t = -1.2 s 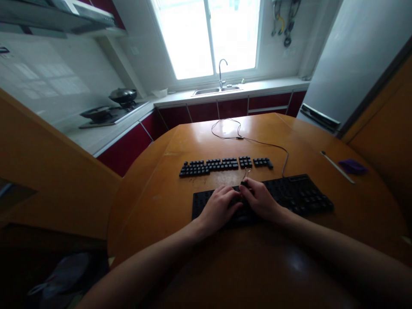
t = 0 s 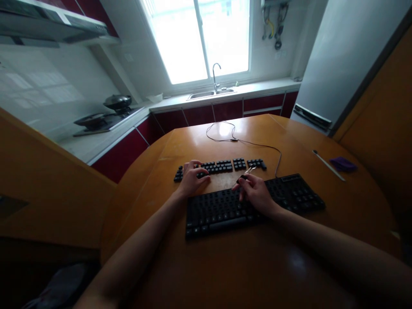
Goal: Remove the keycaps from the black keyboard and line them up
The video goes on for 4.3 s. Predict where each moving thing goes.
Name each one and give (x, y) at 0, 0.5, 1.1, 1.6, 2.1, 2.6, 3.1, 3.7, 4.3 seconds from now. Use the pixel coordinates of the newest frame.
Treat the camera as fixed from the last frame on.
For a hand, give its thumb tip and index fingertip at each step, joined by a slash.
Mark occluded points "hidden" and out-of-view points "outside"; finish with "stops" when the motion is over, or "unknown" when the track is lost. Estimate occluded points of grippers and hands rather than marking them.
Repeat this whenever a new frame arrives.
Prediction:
black binder clip with wire handles: (245, 177) (245, 178) (247, 178) (238, 198) (240, 187) (244, 181) stops
black keycap: hidden hidden hidden hidden hidden hidden (238, 197) (212, 177) (207, 176)
left hand: (208, 176)/(207, 173) (208, 177)/(205, 171) (209, 176)/(206, 169) (241, 214)/(239, 208) (243, 209)/(240, 206) (236, 202)/(237, 194) (237, 204)/(242, 198) (214, 178)/(213, 176) (211, 177)/(209, 169)
right hand: (238, 178)/(240, 184) (239, 178)/(241, 185) (241, 183)/(245, 190) (239, 206)/(238, 210) (238, 190)/(242, 198) (240, 186)/(241, 191) stops

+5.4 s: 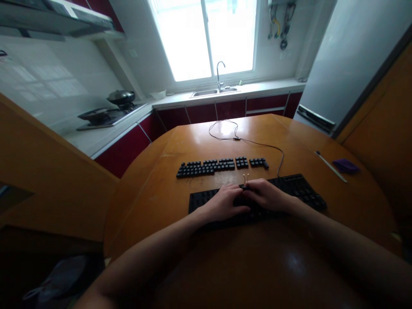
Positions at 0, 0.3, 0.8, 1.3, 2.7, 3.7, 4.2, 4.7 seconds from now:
black binder clip with wire handles: (245, 185) (245, 195) (245, 182) (251, 194) (245, 183) (249, 177) stops
black keycap: hidden hidden hidden hidden hidden (246, 194) (217, 172) (214, 171)
left hand: (249, 211)/(247, 202) (249, 210)/(245, 204) (249, 208)/(246, 202) (251, 208)/(247, 203) (248, 204)/(247, 202) (244, 195)/(247, 189) (218, 175)/(218, 172) (217, 175)/(214, 167)
right hand: (245, 194)/(245, 198) (248, 205)/(248, 209) (244, 188)/(248, 195) (253, 201)/(249, 205) (243, 188)/(246, 195) (244, 180)/(248, 188) (244, 180)/(244, 189) (244, 180)/(243, 190)

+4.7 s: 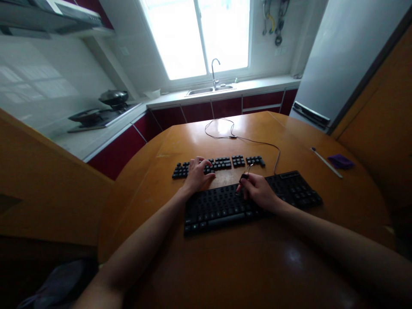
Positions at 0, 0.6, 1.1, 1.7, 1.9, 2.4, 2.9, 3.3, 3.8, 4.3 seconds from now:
black binder clip with wire handles: (245, 175) (245, 175) (249, 177) (248, 184) (244, 183) (248, 171) (251, 169) stops
black keycap: hidden hidden hidden hidden hidden hidden (245, 182) (244, 181) (218, 171) (215, 169)
right hand: (240, 179)/(240, 189) (240, 179)/(239, 188) (247, 184)/(252, 190) (249, 194)/(250, 199) (245, 192)/(250, 197) (245, 176)/(248, 183) (246, 173)/(247, 180) stops

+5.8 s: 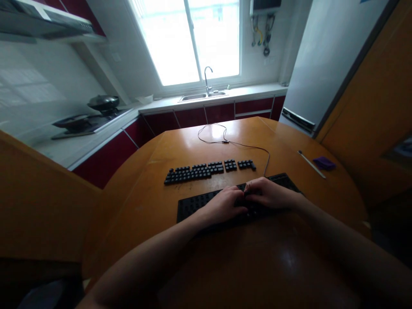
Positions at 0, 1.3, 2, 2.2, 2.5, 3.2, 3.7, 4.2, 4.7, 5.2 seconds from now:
black binder clip with wire handles: (247, 189) (252, 173) (254, 171) (254, 172) (253, 172) (257, 168) (262, 176) (265, 164) (263, 177) (261, 176)
left hand: (247, 210)/(246, 202) (241, 192)/(248, 187) (217, 179)/(216, 176) (217, 179)/(215, 174) (215, 178)/(212, 169) (214, 175)/(210, 165) (241, 197)/(242, 190) (258, 205)/(260, 198) (255, 203)/(255, 197) (258, 205)/(256, 197)
right hand: (248, 198)/(246, 201) (246, 178)/(248, 183) (247, 175)/(247, 183) (247, 175)/(247, 183) (247, 175)/(247, 184) (251, 173)/(252, 180) (261, 188)/(261, 191) (261, 173)/(262, 178) (259, 187)/(262, 185) (254, 186)/(258, 185)

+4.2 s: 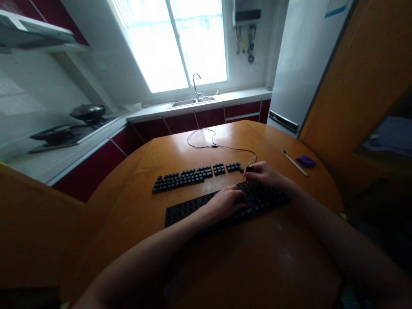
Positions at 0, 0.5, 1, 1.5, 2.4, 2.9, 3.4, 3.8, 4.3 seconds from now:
black binder clip with wire handles: (250, 167) (249, 180) (247, 179) (244, 176) (247, 182) (241, 181) (241, 181) (240, 182) (243, 178)
right hand: (246, 176)/(248, 181) (246, 190)/(249, 188) (241, 189)/(245, 188) (241, 183)/(242, 187) (243, 188)/(248, 187) (237, 189)/(238, 191) (237, 187)/(238, 190) (235, 191)/(237, 193) (239, 176)/(242, 180)

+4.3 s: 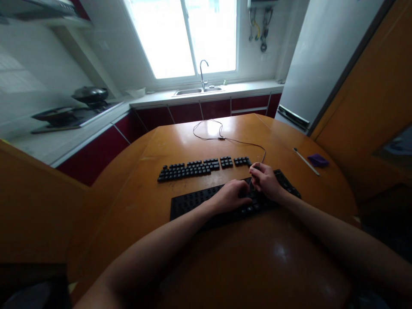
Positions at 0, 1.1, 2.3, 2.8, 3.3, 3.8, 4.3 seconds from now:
black keycap: hidden (250, 186) (216, 169) stops
left hand: (251, 202)/(248, 194) (255, 201)/(253, 197) (219, 173)/(217, 170) (217, 174)/(212, 170) (218, 173)/(216, 170) (218, 172)/(216, 172) (217, 172)/(216, 168)
right hand: (249, 170)/(251, 174) (254, 164)/(257, 168) stops

